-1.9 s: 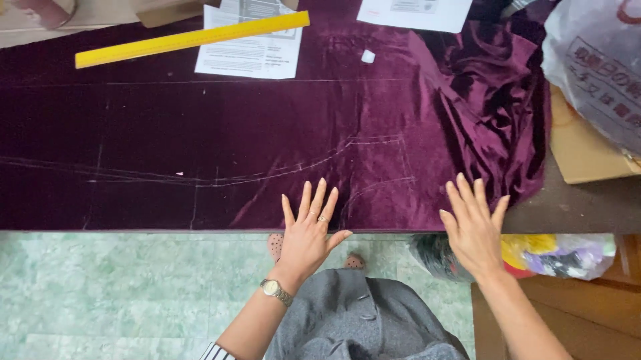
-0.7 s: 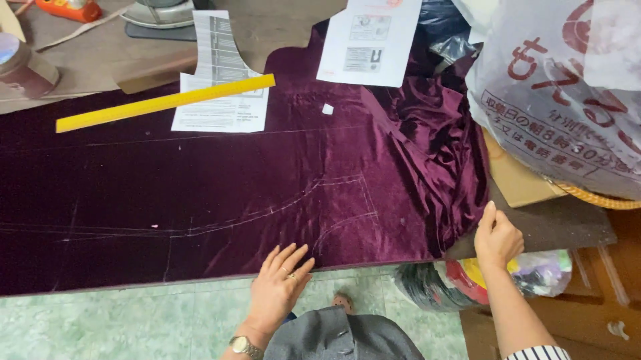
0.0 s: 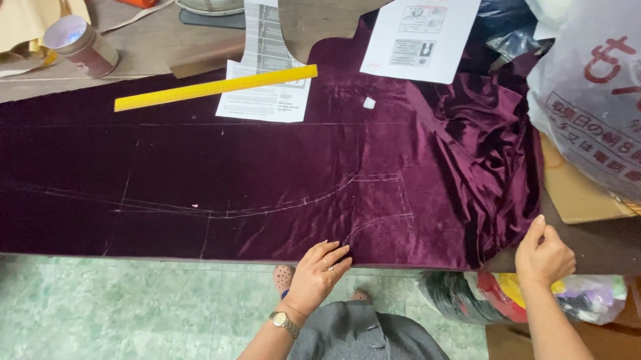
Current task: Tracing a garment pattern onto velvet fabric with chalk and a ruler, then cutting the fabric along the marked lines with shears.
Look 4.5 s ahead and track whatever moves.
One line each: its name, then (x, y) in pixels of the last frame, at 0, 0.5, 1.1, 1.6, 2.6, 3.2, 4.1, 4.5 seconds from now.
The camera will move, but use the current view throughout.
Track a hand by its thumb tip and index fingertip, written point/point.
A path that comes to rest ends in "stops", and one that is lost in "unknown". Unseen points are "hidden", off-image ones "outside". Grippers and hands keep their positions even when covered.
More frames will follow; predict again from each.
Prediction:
left hand: (348, 264)/(350, 260) (349, 265)/(349, 256) (314, 234)/(291, 205) (357, 293)/(360, 283) (256, 348)/(248, 353) (257, 338)/(254, 339) (261, 340)/(258, 340) (262, 340)/(259, 339)

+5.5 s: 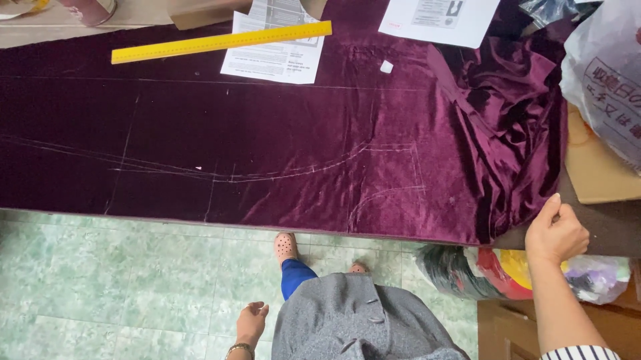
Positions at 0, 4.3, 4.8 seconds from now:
right hand: (558, 197)/(551, 223) outside outside

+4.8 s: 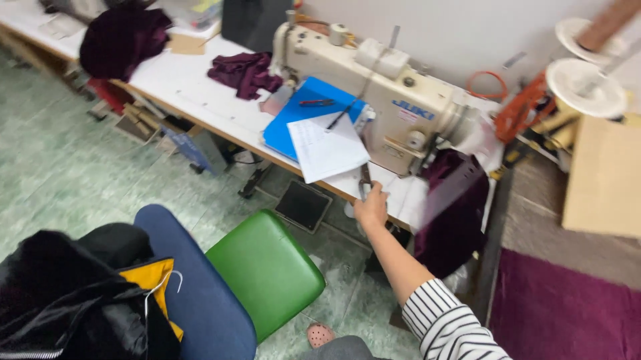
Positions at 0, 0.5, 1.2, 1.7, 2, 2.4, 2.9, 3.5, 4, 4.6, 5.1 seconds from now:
large tailor's shears with green handles: (366, 187) (422, 268) outside outside outside outside outside outside outside outside outside
right hand: (360, 202)/(375, 184) (417, 308)/(407, 297) outside outside outside outside outside outside outside outside outside

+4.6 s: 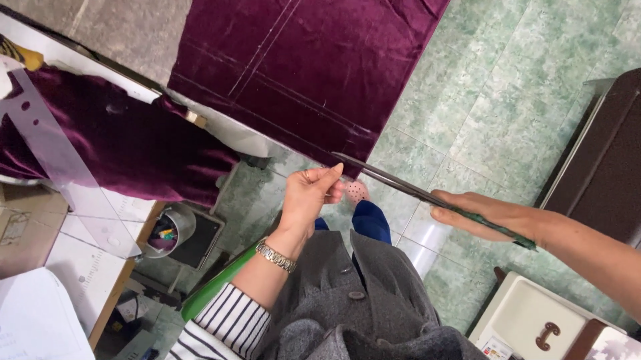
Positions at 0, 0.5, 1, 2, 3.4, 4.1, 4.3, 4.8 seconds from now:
large tailor's shears with green handles: (431, 198) (432, 202) (430, 203) (431, 200) (413, 197) (414, 198) (408, 195) (388, 181)
right hand: (434, 215)/(426, 192) (433, 217)/(430, 194) (432, 222)/(422, 226) (433, 215)/(428, 195) (409, 209)/(403, 196) (411, 209)/(408, 225) (405, 206)/(399, 225) (381, 194)/(408, 209)

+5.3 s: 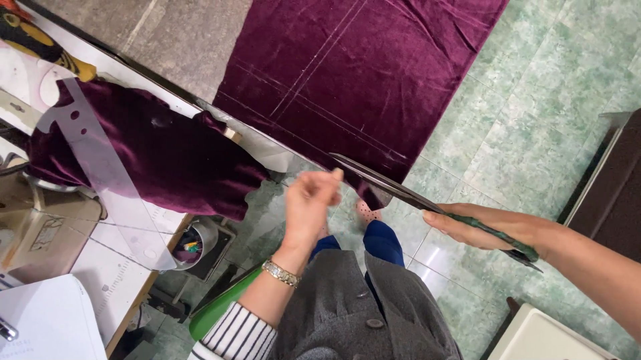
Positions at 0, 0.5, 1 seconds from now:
large tailor's shears with green handles: (426, 205) (406, 194) (406, 193)
left hand: (338, 174)/(337, 184) (317, 155)/(317, 161) (314, 156)/(315, 159)
right hand: (426, 216)/(418, 224) (400, 202)/(423, 226) (405, 201)/(431, 226)

